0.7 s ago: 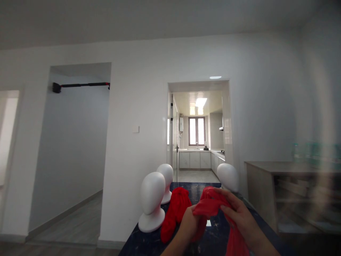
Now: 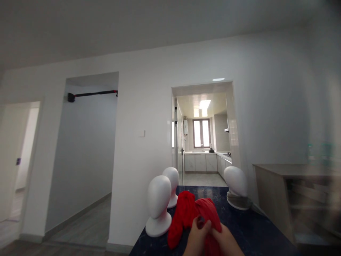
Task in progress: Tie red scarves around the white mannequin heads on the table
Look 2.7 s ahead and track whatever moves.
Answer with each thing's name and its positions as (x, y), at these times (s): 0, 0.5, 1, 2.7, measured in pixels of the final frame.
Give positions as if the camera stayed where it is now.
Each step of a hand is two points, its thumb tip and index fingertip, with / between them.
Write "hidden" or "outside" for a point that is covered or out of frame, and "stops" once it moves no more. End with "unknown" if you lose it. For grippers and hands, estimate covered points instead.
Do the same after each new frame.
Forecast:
light red scarf: (208, 217) (197, 216) (187, 205) (186, 210)
left hand: (211, 220)/(206, 215) (197, 210)/(198, 202) (199, 222)/(194, 207) (209, 253)/(213, 244)
right hand: (206, 226)/(205, 228) (222, 215)/(220, 224) (225, 231)/(225, 237) (250, 214)/(243, 211)

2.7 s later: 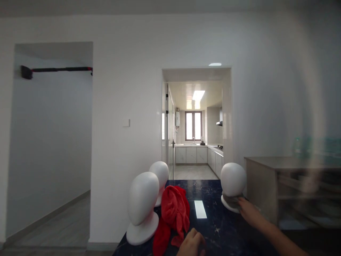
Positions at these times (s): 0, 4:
white foam mannequin head: (233, 183) (235, 226)
grey scarf: (233, 202) outside
left hand: outside/(205, 248) outside
right hand: (243, 210)/(236, 207) (249, 198)/(237, 203)

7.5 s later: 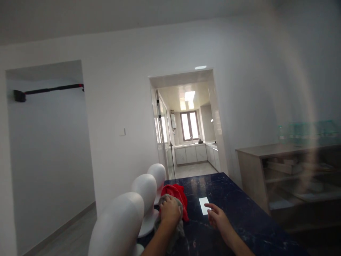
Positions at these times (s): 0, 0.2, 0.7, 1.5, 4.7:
white foam mannequin head: (118, 230) (118, 230) (118, 230) (118, 230) (169, 211)
right hand: (207, 209)/(204, 206) (206, 208)/(206, 213) (200, 228)/(200, 228) (200, 226)/(202, 229) (209, 203)/(208, 210)

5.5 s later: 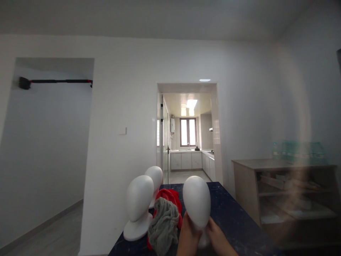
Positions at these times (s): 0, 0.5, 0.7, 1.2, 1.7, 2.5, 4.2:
grey scarf: (164, 225) (164, 225) (164, 225) (164, 225) (170, 226) (165, 220) (202, 184)
left hand: (201, 230)/(191, 207) (193, 235)/(187, 210) (175, 223)/(170, 207) (155, 232)/(156, 221) (166, 211)/(168, 205) (165, 212)/(169, 206) (168, 191)/(167, 187)
right hand: (204, 222)/(201, 212) (209, 229)/(207, 214) (214, 226)/(212, 218) (216, 226)/(214, 222) (219, 224)/(217, 220) (162, 236)/(170, 201) (230, 182)/(230, 186)

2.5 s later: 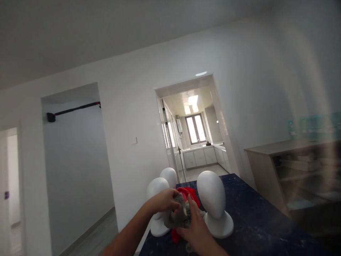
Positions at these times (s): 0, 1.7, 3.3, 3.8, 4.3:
grey scarf: (179, 215) (207, 178) (227, 195) (225, 207) (223, 221)
left hand: (181, 208)/(184, 202) (181, 189)/(180, 185) (183, 183)/(188, 185) unknown
right hand: (183, 230)/(186, 198) (241, 172)/(242, 176) (226, 189)/(229, 195) unknown

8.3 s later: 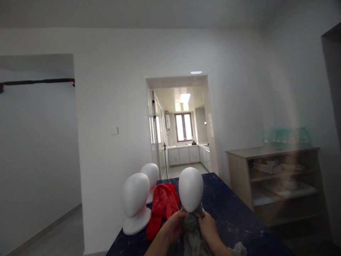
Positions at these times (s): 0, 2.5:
grey scarf: (193, 226) (179, 224)

